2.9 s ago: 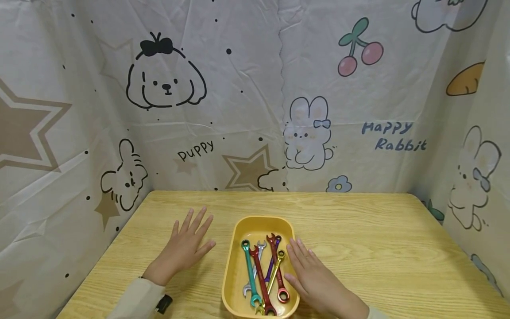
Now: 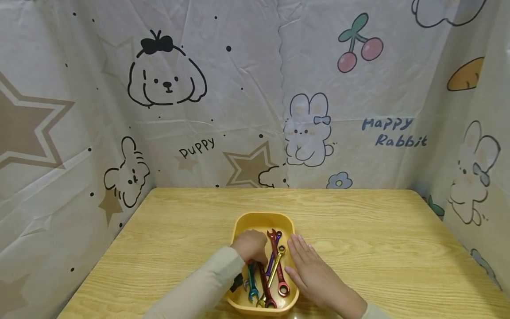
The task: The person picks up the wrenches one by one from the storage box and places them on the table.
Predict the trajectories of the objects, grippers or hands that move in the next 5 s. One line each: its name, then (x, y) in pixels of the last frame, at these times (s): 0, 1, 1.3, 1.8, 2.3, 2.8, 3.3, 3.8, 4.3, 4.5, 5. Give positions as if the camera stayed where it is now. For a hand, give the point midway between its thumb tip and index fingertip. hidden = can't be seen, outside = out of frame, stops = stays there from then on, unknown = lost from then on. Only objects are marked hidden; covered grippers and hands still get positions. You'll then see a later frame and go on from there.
large red combination wrench: (263, 276) (262, 268) (263, 264) (252, 236) (214, 241) (213, 256) (212, 261) stops
left hand: (260, 256) (266, 249) (263, 245) (251, 219) (219, 224) (218, 239) (218, 245) (213, 245) (213, 246) (213, 246) (215, 239)

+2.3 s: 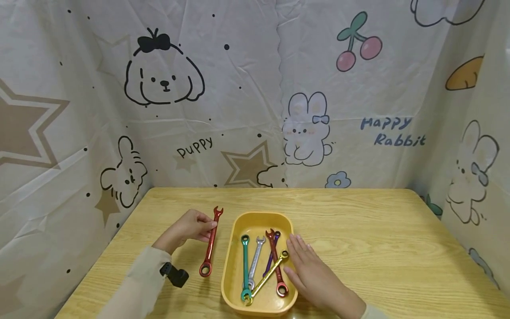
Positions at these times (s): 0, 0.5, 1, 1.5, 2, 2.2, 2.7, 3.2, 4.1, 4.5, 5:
large red combination wrench: (212, 242) (212, 257) (210, 262) stops
left hand: (218, 224) (217, 240) (216, 246) (212, 246) (211, 246) (211, 246) (213, 240) (242, 216) (273, 261) (272, 265) (270, 268)

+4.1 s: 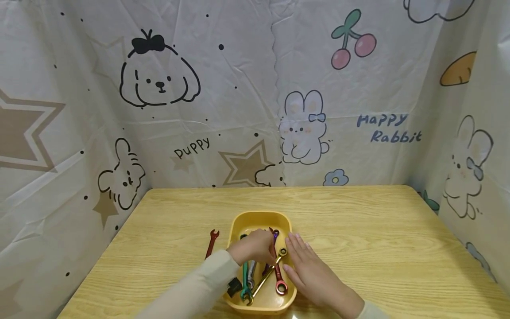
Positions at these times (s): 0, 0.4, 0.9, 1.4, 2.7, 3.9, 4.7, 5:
gold combination wrench: (266, 276) (266, 275) (265, 275) (266, 276) (261, 240) (208, 238) (196, 259) (196, 260)
left hand: (272, 260) (271, 264) (269, 267) (270, 267) (267, 233) (213, 229) (200, 248) (200, 251)

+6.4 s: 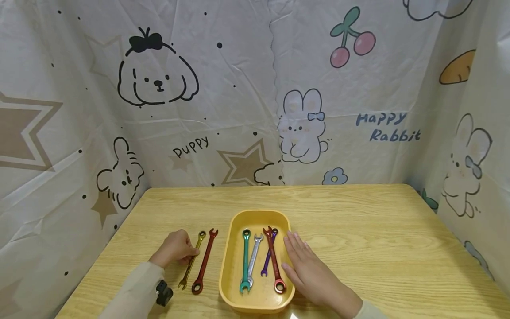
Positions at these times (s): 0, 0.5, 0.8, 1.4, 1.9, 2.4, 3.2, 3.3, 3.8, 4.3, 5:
teal combination wrench: (245, 261) (245, 261) (245, 261) (245, 261) (245, 261) (246, 262) (252, 257) (253, 254) (255, 244) (248, 236) (195, 239)
left hand: (196, 252) (214, 217) (235, 213) (253, 228) (253, 238) (248, 243) (254, 243) (255, 242) (258, 236) (252, 224) (202, 227)

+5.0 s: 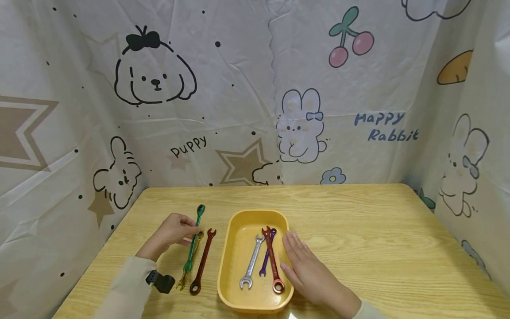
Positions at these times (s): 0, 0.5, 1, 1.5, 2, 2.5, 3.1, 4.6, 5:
teal combination wrench: (194, 240) (177, 252) (178, 257) stops
left hand: (201, 227) (184, 242) (182, 246) (183, 247) (184, 247) (202, 220) (251, 219) (255, 250) (257, 251)

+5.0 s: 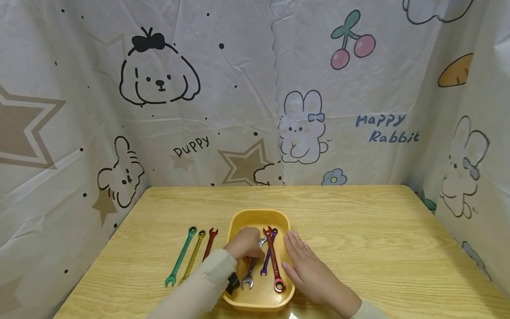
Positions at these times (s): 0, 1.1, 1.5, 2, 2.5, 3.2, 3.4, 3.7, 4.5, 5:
silver open-ended wrench: (254, 261) (256, 251) (255, 239) (228, 233) (190, 236) (169, 251) (170, 254) stops
left hand: (259, 251) (260, 241) (258, 229) (232, 223) (195, 226) (174, 241) (175, 243) stops

